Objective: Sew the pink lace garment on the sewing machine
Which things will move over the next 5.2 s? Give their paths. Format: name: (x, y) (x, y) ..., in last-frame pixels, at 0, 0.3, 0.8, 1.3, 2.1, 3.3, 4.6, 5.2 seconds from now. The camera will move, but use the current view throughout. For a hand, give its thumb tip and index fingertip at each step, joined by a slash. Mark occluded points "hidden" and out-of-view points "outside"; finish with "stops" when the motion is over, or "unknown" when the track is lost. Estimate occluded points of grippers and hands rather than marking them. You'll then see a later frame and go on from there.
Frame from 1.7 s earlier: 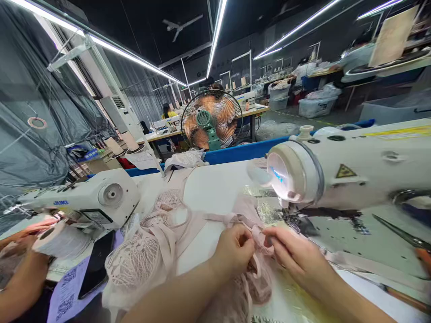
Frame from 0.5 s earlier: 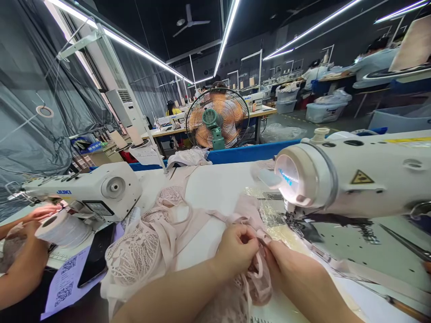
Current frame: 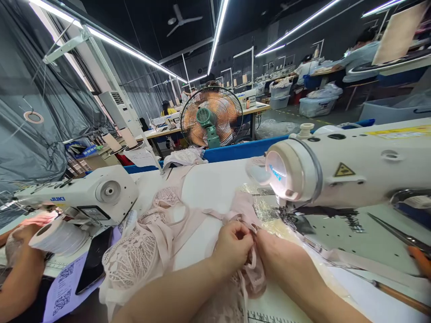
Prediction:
pink lace bra: (237, 285) (238, 283) (236, 282) (237, 285) (237, 281) (261, 246) (235, 281) (238, 285)
left hand: (249, 239)/(247, 240) (252, 237)/(250, 239) (251, 236)/(248, 240) (250, 236)/(250, 241) (252, 241)/(252, 241) (265, 234)/(257, 219) (257, 239)/(258, 239) (253, 239)/(256, 243)

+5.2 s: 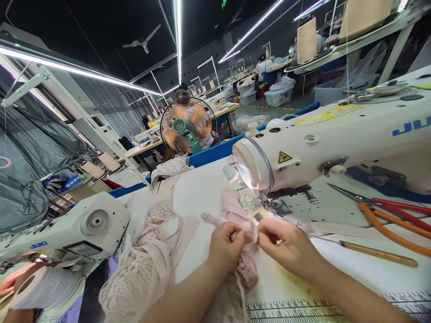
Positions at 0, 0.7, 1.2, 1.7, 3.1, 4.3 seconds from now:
pink lace bra: (234, 283) (231, 282) (231, 282) (234, 284) (230, 287) (224, 301)
left hand: (242, 234)/(245, 237) (237, 232)/(241, 236) (238, 232)/(243, 232) (242, 235)/(247, 238) (240, 237)/(243, 241) (244, 239)/(239, 246)
right hand: (264, 232)/(269, 243) (263, 234)/(264, 242) (257, 226)/(252, 230) (255, 233)/(254, 244) (247, 235)/(247, 240) (265, 237)/(275, 248)

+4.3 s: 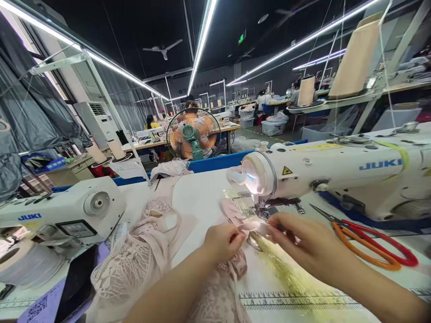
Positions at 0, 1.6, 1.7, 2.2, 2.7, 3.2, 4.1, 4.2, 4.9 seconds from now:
pink lace bra: (224, 283) (209, 271) (208, 272) (217, 264) (221, 260) (221, 264) (216, 267) (215, 270) (231, 270)
left hand: (242, 237)/(236, 242) (222, 215)/(220, 207) (225, 217)/(222, 212) (230, 224)/(227, 225) (228, 221)/(224, 227) (236, 222)/(233, 226) (229, 219)/(225, 222) (228, 217)/(224, 220) (235, 211)/(229, 213)

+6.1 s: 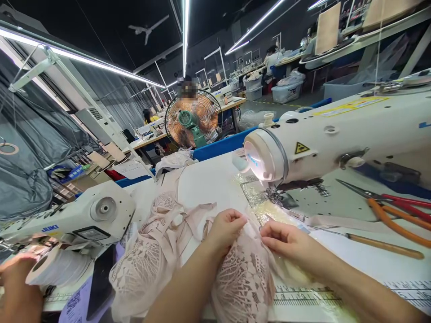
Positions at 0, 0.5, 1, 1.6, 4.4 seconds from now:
pink lace bra: (242, 274) (250, 278) stops
left hand: (250, 219)/(244, 222) (262, 229)/(255, 232) (258, 233)/(254, 236) (259, 233)/(254, 235) (271, 236)/(263, 236)
right hand: (260, 239)/(263, 243) (259, 226)/(261, 235) (265, 229)/(265, 240) (268, 228)/(265, 232) unknown

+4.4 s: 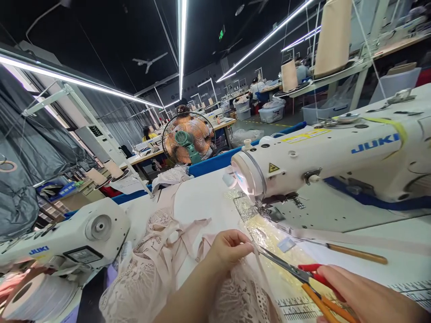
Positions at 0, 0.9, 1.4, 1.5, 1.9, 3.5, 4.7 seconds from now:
scissors with red and orange handles: hidden hidden (271, 239) (270, 239) (274, 248) hidden (341, 219)
left hand: (258, 247)/(252, 248) (260, 248)/(254, 249) (261, 250)/(255, 252) (261, 252)/(254, 255) (258, 249)/(250, 252) (249, 259)/(248, 258) (260, 260)/(250, 261)

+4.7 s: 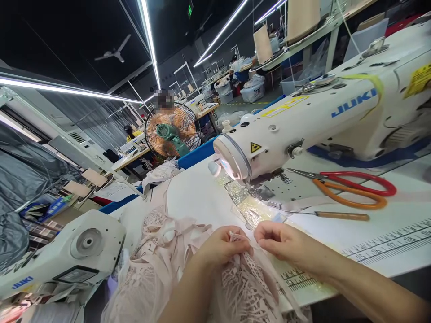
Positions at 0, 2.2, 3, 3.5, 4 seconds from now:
pink lace bra: (246, 287) hidden hidden hidden (231, 286)

